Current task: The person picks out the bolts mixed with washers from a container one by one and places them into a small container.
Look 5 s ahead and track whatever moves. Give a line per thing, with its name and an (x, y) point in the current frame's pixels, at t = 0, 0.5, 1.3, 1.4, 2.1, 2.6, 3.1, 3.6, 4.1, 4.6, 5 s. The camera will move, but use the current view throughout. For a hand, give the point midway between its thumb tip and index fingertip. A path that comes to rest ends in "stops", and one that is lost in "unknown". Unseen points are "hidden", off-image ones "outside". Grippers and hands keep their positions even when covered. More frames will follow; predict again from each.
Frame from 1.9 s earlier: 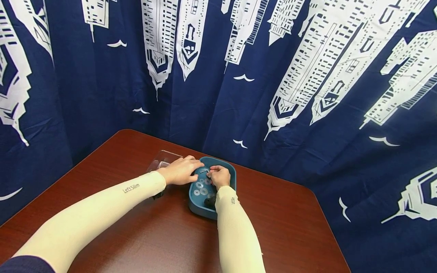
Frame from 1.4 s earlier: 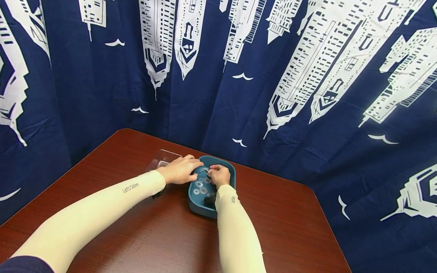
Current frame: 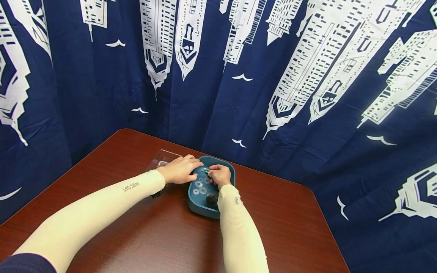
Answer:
small silver bolt: (210, 171) (211, 171) (208, 165) (208, 164) (201, 159) (195, 159) (190, 158) (187, 158) (184, 157) (180, 157) (177, 156)
left hand: (205, 170) (204, 170) (204, 169) (203, 168) (192, 161) (182, 159) (174, 157) (168, 157) (165, 159) stops
right hand: (213, 172) (215, 170) (215, 164) (214, 163) (207, 159) (202, 158) (197, 157) (194, 157) (191, 156) (187, 156) (184, 156)

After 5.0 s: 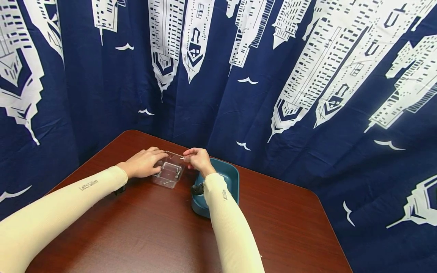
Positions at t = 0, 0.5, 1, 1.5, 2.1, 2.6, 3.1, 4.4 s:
small silver bolt: (182, 158) (180, 158) (174, 174) hidden hidden hidden hidden hidden
left hand: (169, 161) (169, 161) (169, 162) (170, 161) (174, 160) (182, 160) (194, 163) (209, 172)
right hand: (189, 158) (185, 158) (187, 158) (193, 158) (200, 158) (206, 159) (214, 162) (215, 168)

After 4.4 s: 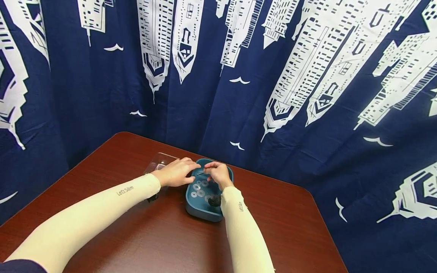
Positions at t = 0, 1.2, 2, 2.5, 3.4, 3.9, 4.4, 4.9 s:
small silver bolt: (201, 174) (201, 174) (200, 175) (200, 175) (201, 174) (203, 174) (204, 169) (204, 163)

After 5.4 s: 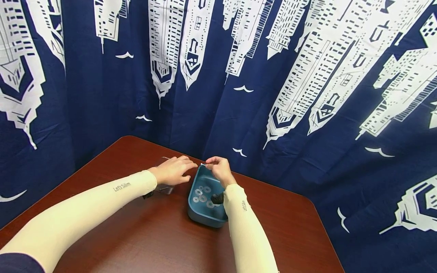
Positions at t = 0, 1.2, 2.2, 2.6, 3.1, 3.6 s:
small silver bolt: (203, 165) (190, 162) (180, 164) (178, 165) (175, 164) (172, 177)
left hand: (198, 172) (179, 166) (169, 165) (167, 166) stops
right hand: (210, 165) (197, 162) (189, 163) (186, 165) (183, 164) (181, 164)

